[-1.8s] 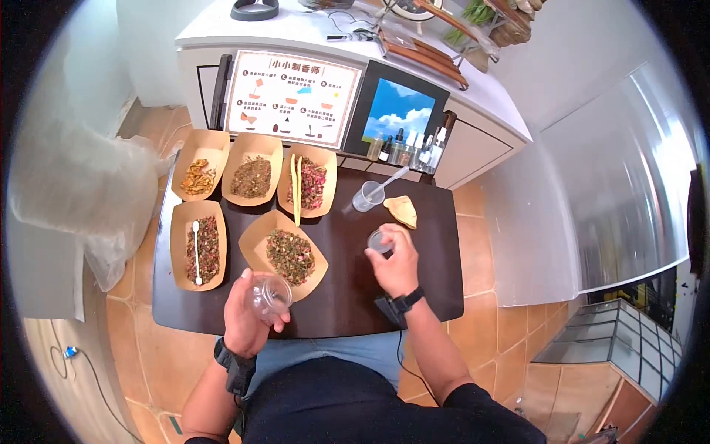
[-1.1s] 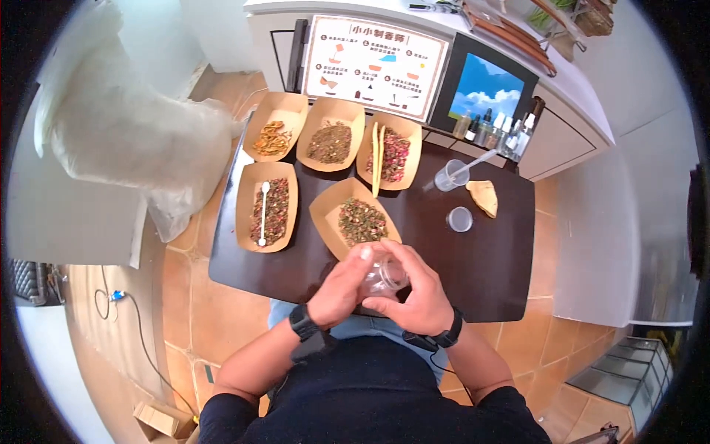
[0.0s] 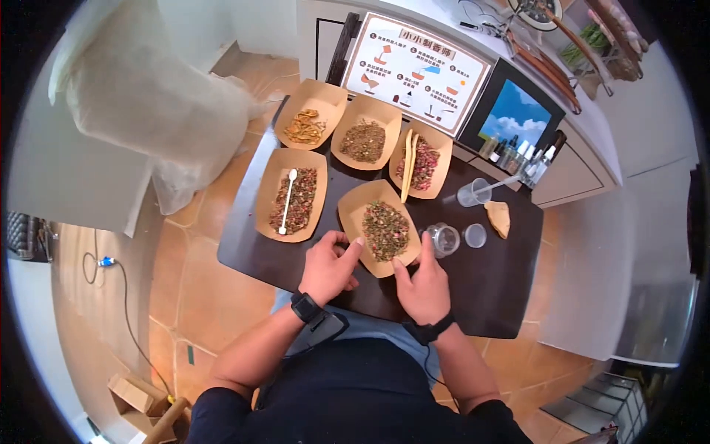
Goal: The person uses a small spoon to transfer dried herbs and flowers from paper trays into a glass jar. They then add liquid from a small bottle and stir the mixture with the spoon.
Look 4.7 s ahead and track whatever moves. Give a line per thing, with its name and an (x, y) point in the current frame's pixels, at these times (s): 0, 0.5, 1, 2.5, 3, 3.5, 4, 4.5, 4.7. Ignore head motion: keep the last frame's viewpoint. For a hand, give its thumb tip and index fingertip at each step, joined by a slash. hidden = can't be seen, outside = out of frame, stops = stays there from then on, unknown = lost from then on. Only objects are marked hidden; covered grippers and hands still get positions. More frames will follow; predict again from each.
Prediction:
paper tray of green herb and petal mix: (379, 228) (381, 244) (391, 239) (392, 248) (396, 247) (399, 245) (395, 245) (396, 247) (390, 251)
left hand: (360, 241)/(351, 246) (350, 255)/(351, 259) (356, 238)/(369, 216) (361, 246)/(381, 233) (359, 244)/(383, 231) (359, 240)/(383, 230) (358, 239)/(384, 230) (358, 238)/(387, 231) (348, 234)/(393, 228)
right hand: (399, 264)/(424, 235) (411, 254)/(399, 247) (428, 246)/(413, 239) (423, 262)/(421, 239) stops

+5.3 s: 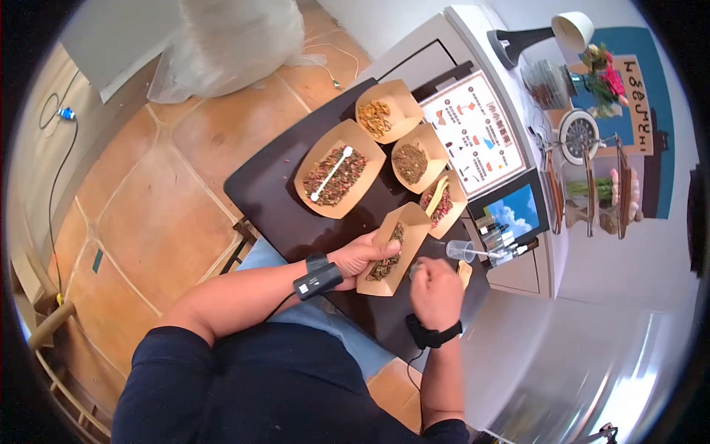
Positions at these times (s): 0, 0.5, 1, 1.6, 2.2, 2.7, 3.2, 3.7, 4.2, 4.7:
paper tray of green herb and petal mix: (393, 250) (383, 272) (387, 268) (386, 268) (391, 246) (455, 216) (477, 219) (473, 225) (463, 221) (463, 225)
small white double-ended spoon: (332, 173) (332, 173) (330, 180) (327, 181) (415, 195) (490, 263) (494, 268) (482, 263) stops
left hand: (395, 242)/(410, 235) (403, 243)/(406, 242) (399, 236)/(406, 245) (399, 235)/(407, 242) (393, 220)/(407, 238) (453, 176)/(471, 199) (483, 187)/(486, 206) (475, 187)/(485, 210) (467, 196)/(469, 200) (468, 204)/(468, 206)
right hand: (421, 263)/(420, 264) (337, 185)/(319, 173) (335, 177)/(327, 175) (331, 177)/(324, 172) (407, 175)/(405, 165) (503, 258)/(501, 245) (503, 267)/(492, 257) (495, 263)/(483, 257) stops

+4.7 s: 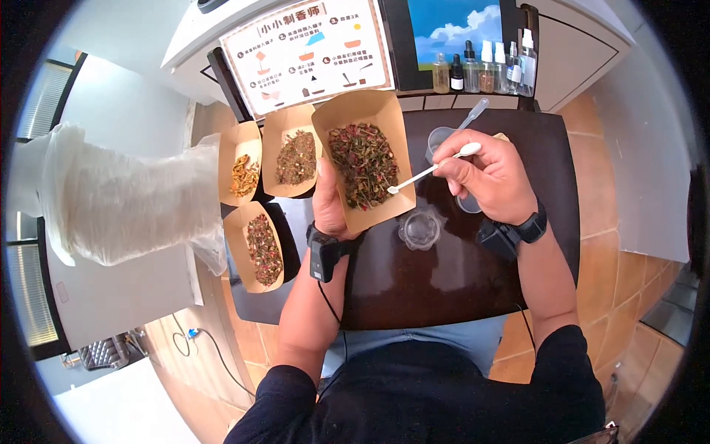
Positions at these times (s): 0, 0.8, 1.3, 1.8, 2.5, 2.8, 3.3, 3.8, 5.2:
paper tray of green herb and petal mix: (364, 161) (364, 166) (370, 168) (380, 173) (387, 175) stops
small white double-ended spoon: (434, 169) (434, 164) (436, 172) (443, 176) (441, 184) (445, 185) (434, 200) (446, 194) (456, 191)
left hand: (312, 159)/(354, 129) (315, 169)/(358, 136) (319, 170)/(361, 137) (322, 172)/(374, 140) (335, 178)/(388, 146) (334, 176)/(383, 146) (334, 176)/(387, 147) (334, 179)/(388, 148) (342, 184)/(393, 150)
right hand: (443, 160)/(435, 162) (443, 163)/(433, 160) (442, 170)/(434, 169) (450, 172)/(442, 173) (450, 178)/(441, 178) (450, 185)/(442, 182) (441, 200)/(433, 196) (455, 197)/(448, 191) (463, 193)/(458, 187)

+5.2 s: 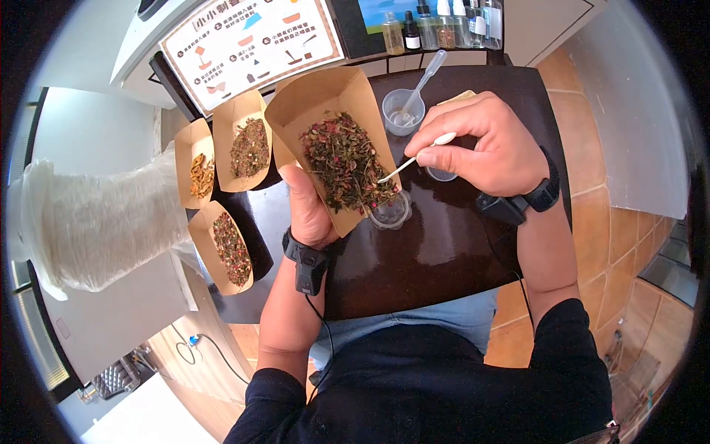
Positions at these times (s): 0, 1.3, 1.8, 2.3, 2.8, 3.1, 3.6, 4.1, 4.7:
small white double-ended spoon: (415, 159) (414, 159) (415, 159) (399, 171) (399, 180) (408, 166) (413, 156) stops
right hand: (424, 161)/(417, 154) (424, 159)/(416, 151) (424, 159)/(415, 152) (404, 175)/(396, 167) (405, 180)/(399, 173) (414, 168)/(408, 161) (422, 158)/(414, 154) (423, 157)/(415, 152) (425, 155)/(419, 151)

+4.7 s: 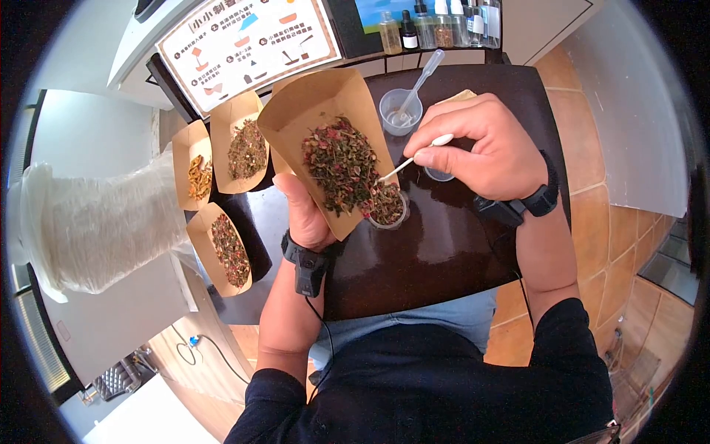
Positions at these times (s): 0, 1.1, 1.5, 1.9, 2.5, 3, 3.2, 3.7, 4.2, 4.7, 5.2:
small white double-ended spoon: (413, 160) (375, 197) (394, 183) (406, 168) (411, 165) (412, 168) (401, 170) (384, 182) (402, 173) (404, 162) (398, 172)
right hand: (422, 156)/(416, 152) (388, 199)/(378, 191) (403, 182)/(393, 178) (416, 169)/(408, 163) (421, 162)/(414, 157) (420, 167)/(415, 162) (411, 175)/(402, 168) (397, 184)/(387, 178) (416, 173)/(405, 164) (419, 168)/(408, 157) (414, 177)/(403, 162)

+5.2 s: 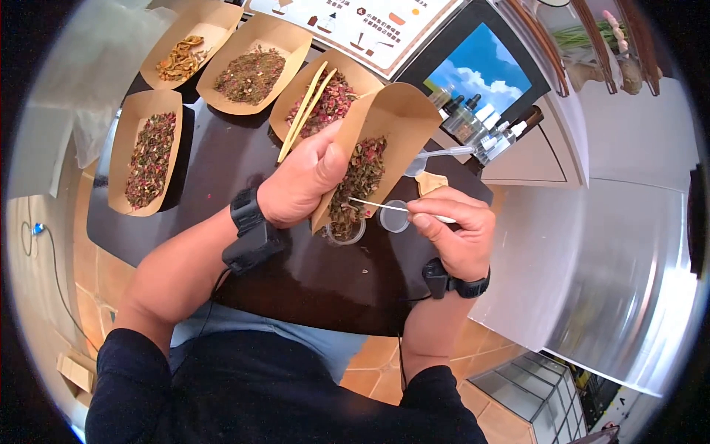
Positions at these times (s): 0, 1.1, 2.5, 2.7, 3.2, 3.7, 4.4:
small white double-ended spoon: (402, 209) (392, 216) (420, 210) (427, 211) (420, 211) (409, 217) (398, 216)
left hand: (336, 147)/(379, 124) (338, 150)/(380, 122) (337, 158)/(380, 125) (345, 148)/(375, 125) (340, 157)/(374, 122) (338, 167)/(373, 125) unknown
right hand: (412, 220)/(412, 204) (403, 225)/(401, 209) (430, 218)/(430, 203) (439, 215)/(436, 203) (428, 214)/(422, 207) (422, 215)/(415, 210) (408, 224)/(405, 211)

